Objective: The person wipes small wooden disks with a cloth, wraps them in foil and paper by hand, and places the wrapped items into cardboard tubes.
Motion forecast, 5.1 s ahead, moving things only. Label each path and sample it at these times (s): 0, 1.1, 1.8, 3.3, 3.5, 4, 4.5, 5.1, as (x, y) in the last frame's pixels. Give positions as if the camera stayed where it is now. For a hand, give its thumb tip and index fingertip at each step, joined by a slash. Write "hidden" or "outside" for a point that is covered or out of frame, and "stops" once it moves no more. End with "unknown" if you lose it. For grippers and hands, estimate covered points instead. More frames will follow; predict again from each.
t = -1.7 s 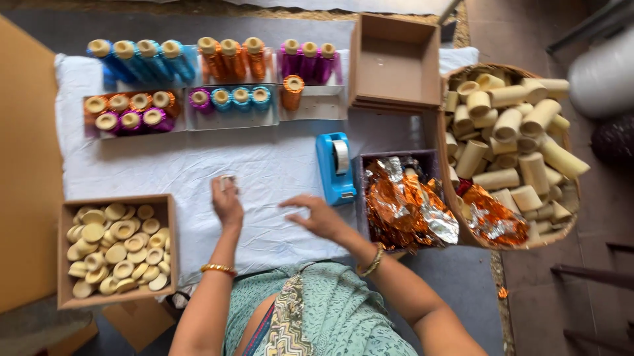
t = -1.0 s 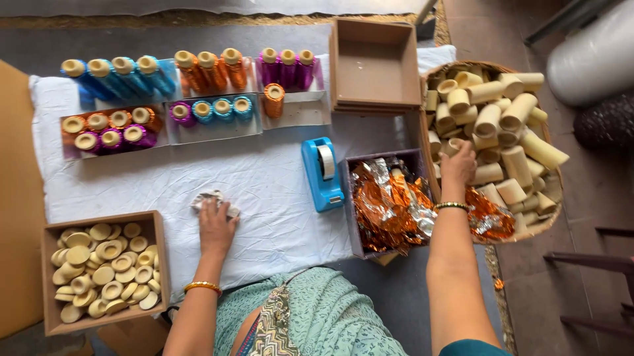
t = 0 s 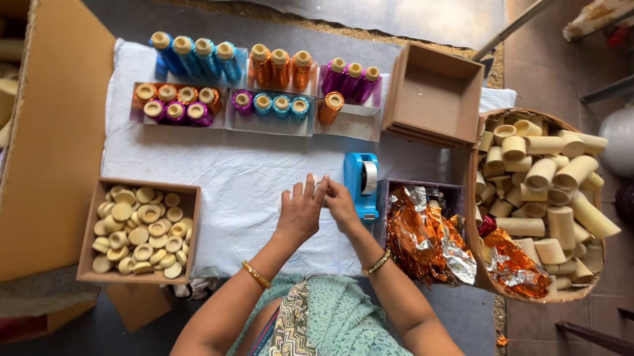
small white cloth: hidden (293, 195) (299, 185) (280, 194) (287, 202) (276, 201) hidden hidden
left hand: (314, 202)/(327, 174) (312, 210)/(314, 178) (302, 207)/(305, 168) (289, 195)/(274, 178) (290, 203)/(288, 188) (282, 202)/(275, 190) (282, 206)/(290, 195) (283, 206)/(285, 195)
right hand: (319, 189)/(314, 183) (319, 192)/(318, 190) (307, 193)/(307, 190) (300, 208)/(290, 186) (304, 210)/(293, 188) (301, 201)/(288, 187) (300, 207)/(288, 188) (303, 207)/(292, 191)

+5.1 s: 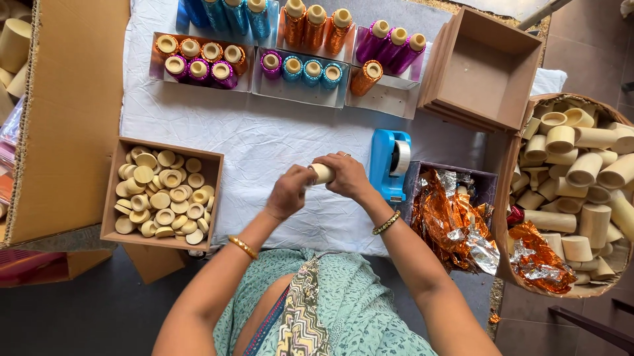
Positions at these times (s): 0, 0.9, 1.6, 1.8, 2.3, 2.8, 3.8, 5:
small white cloth: hidden (294, 174) (318, 157) (324, 152) hidden hidden (324, 146) hidden
plain wooden tube: (322, 173) (317, 155) (329, 162) (315, 160) (327, 155) (310, 160) (304, 159) (312, 153)
left hand: (305, 179)/(309, 168) (289, 164)/(288, 155) (302, 169)/(299, 167) (306, 167)/(300, 167) (308, 169)/(303, 167) (302, 172)/(300, 170) (299, 168)/(293, 170) (308, 166)/(302, 167)
right hand: (325, 181)/(315, 163) (306, 167)/(311, 138) (298, 164)/(293, 150) (325, 150)/(325, 141) (310, 157)/(310, 143) (308, 159)/(304, 145) (305, 161)/(302, 148) (325, 137)/(321, 126)

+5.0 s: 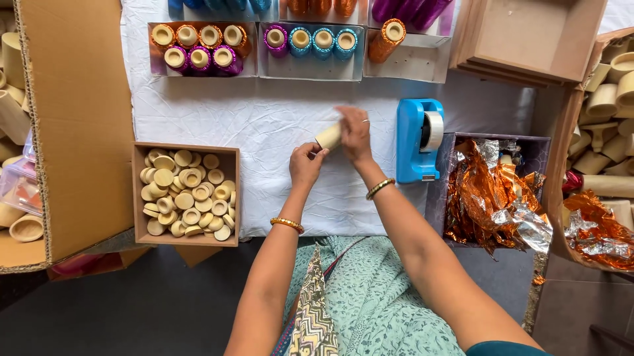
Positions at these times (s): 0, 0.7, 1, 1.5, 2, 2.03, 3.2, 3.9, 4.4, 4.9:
plain wooden tube: (331, 136) (336, 143) (338, 146) hidden hidden hidden (330, 142) (328, 138) (331, 145) (306, 149)
left hand: (327, 151)/(321, 152) (331, 159)/(327, 161) (340, 165)/(332, 164) (325, 160)/(322, 158) (331, 163)/(326, 159) (333, 164)/(327, 160) (331, 156)/(325, 157) (329, 142)/(322, 128) (347, 154)/(324, 131) (305, 164)/(292, 145)
right hand: (342, 120)/(337, 108) (322, 134)/(325, 134) (339, 124)/(341, 122) (315, 145)/(315, 131) (316, 149)/(310, 143) (320, 147)/(315, 140) (332, 136)/(329, 127) (332, 138)/(326, 124) (346, 114)/(340, 118) (352, 149)/(350, 129)

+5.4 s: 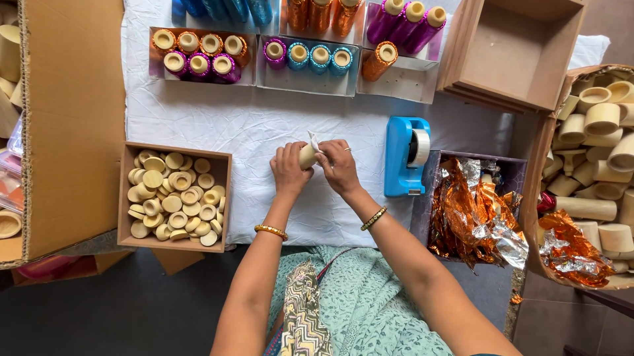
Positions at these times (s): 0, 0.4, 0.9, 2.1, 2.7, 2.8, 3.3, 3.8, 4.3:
small white cloth: (314, 144) (323, 150) (313, 153) (321, 151) (319, 141) (322, 140) (326, 140) (318, 140) (323, 152)
plain wooden tube: (308, 156) (310, 160) (304, 162) (310, 159) (309, 152) (312, 151) (312, 159) (345, 145) (337, 147)
left hand: (310, 168)/(305, 146) (309, 171)/(309, 151) (305, 168)/(304, 154) (304, 168)/(307, 154) (317, 154)/(305, 140) (321, 155)/(308, 138) (304, 147)/(310, 142) (319, 151)/(313, 130) (317, 138)/(319, 132)
right hand: (316, 155)/(319, 148) (323, 160)/(323, 158) (321, 165)/(315, 162) (323, 159)/(322, 156) (316, 142)/(322, 129) (323, 138)/(319, 129) (328, 135)/(332, 125) (333, 153)/(348, 123) (325, 160)/(337, 142)

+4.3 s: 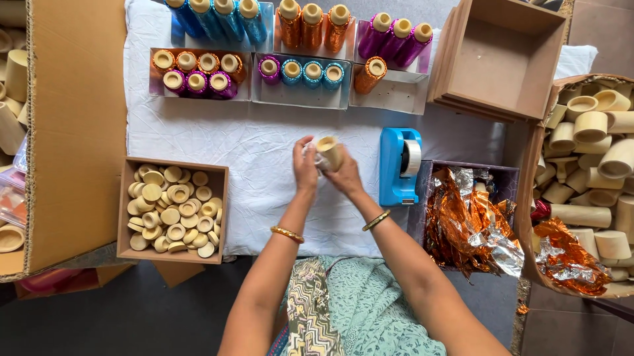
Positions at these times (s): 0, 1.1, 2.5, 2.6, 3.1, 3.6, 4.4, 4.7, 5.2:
small white cloth: (316, 158) (318, 159) (319, 168) (319, 169) (307, 173) (300, 175) (321, 171) stops
plain wooden tube: (330, 153) (323, 163) (321, 167) (320, 165) (324, 143) (329, 129) stops
small wooden disk: hidden hidden hidden hidden hidden hidden hidden (103, 239) (116, 241)
left hand: (310, 145)/(312, 139) (306, 148)/(314, 137) (317, 178)/(319, 138) (326, 183)/(318, 140) (315, 179)/(311, 164) (291, 159)/(302, 157) (177, 183)/(170, 171) (180, 188)/(177, 180) (193, 163)/(203, 153)
right hand: (318, 166)/(330, 149) (314, 177)/(320, 138) (321, 157)/(319, 159) (325, 160)/(324, 158) (318, 151)/(329, 120) (323, 155)/(338, 131) (321, 185)/(311, 163) (330, 175)/(316, 166) (334, 177)/(319, 173)

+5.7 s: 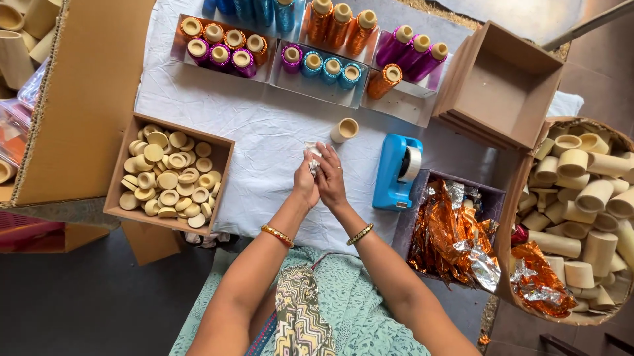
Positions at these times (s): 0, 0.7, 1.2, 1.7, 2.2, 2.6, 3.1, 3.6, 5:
small white cloth: (313, 158) (322, 157) (326, 166) (330, 175) (324, 170) (366, 165) (356, 160) (315, 157) (307, 150)
small wooden disk: (251, 157) (324, 164) (335, 171) (383, 166) (383, 166) (383, 166) (300, 143) (283, 141) hidden
left hand: (307, 153)/(322, 149) (312, 159)/(318, 153) (318, 161)/(323, 146) (323, 162)/(330, 160) (308, 162)/(316, 163) (326, 168)/(328, 158) (314, 167)/(311, 146) (315, 167)/(314, 151) (313, 159)/(310, 158)
right hand: (316, 167)/(311, 152) (333, 161)/(329, 156) (321, 180)/(319, 175) (333, 183)/(333, 180) (333, 181)/(330, 174) (380, 173)/(379, 162) (353, 171)/(357, 168) (319, 166)/(316, 160) (315, 163)/(308, 151)

